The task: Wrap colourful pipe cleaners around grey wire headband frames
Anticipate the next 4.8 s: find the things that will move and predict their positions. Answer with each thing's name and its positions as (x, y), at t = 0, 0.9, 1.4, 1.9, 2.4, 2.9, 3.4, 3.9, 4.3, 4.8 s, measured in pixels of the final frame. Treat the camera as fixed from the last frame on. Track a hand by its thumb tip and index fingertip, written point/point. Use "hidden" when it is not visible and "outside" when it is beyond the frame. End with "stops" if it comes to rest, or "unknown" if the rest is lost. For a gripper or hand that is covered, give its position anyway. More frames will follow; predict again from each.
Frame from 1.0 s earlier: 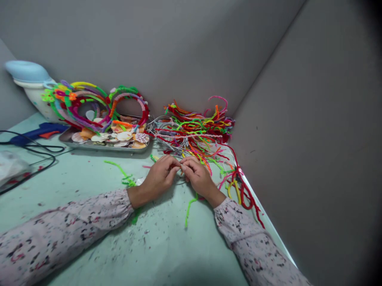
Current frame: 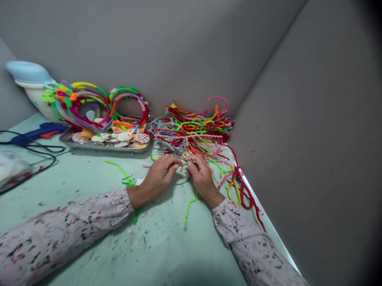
right hand: (188, 163)/(185, 161) (183, 167)/(184, 164) (183, 167)/(183, 166) (184, 167)/(183, 169) (183, 166)/(184, 165) (183, 166)/(181, 163) (182, 166)/(181, 165) (182, 167)/(181, 165) (183, 167)/(181, 168) (186, 164)/(183, 169)

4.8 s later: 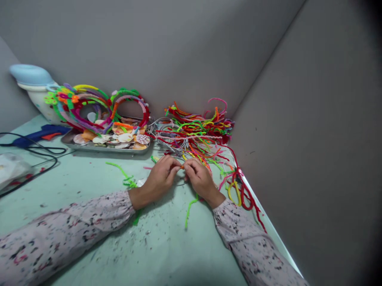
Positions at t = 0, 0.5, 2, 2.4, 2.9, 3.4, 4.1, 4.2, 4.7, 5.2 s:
grey wire headband frame partly wrapped in orange and yellow pipe cleaner: (181, 167) (182, 168) (181, 166) (181, 165) (181, 166) (180, 166) (180, 166) (181, 165) (185, 164) (190, 165)
left hand: (179, 167)/(181, 169) (179, 168)/(181, 170) (179, 166)/(180, 169) (178, 164)/(179, 167) (178, 165)/(180, 167) (179, 167)/(179, 170) (179, 166)/(181, 169) (179, 165)/(181, 165) (180, 167)/(183, 168) (184, 169)/(188, 165)
right hand: (186, 165)/(184, 170) (187, 166)/(183, 173) (183, 168)/(183, 168) (184, 168)/(183, 166) (184, 167)/(182, 165) (183, 169)/(182, 168) (183, 169)/(183, 167) (184, 168)/(186, 161) (192, 164)/(189, 160) (200, 162)/(196, 156)

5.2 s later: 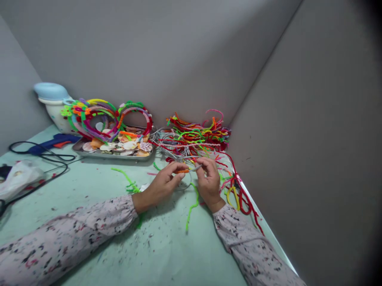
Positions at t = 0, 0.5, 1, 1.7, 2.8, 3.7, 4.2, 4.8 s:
grey wire headband frame partly wrapped in orange and yellow pipe cleaner: (190, 170) (171, 124) (186, 146) (184, 148) (190, 145) (190, 154) (188, 163) (188, 162)
left hand: (185, 174)/(189, 170) (167, 136)/(168, 132) (175, 155)/(179, 153) (174, 154)/(175, 154) (175, 154)/(175, 156) (178, 158)/(180, 159) (178, 163)/(176, 167) (178, 161)/(177, 164)
right hand: (200, 167)/(196, 162) (198, 160)/(199, 149) (200, 154)/(195, 158) (197, 156)/(191, 162) (211, 153)/(205, 155) (200, 161)/(202, 173) (199, 171)/(204, 181) (201, 169)/(204, 177)

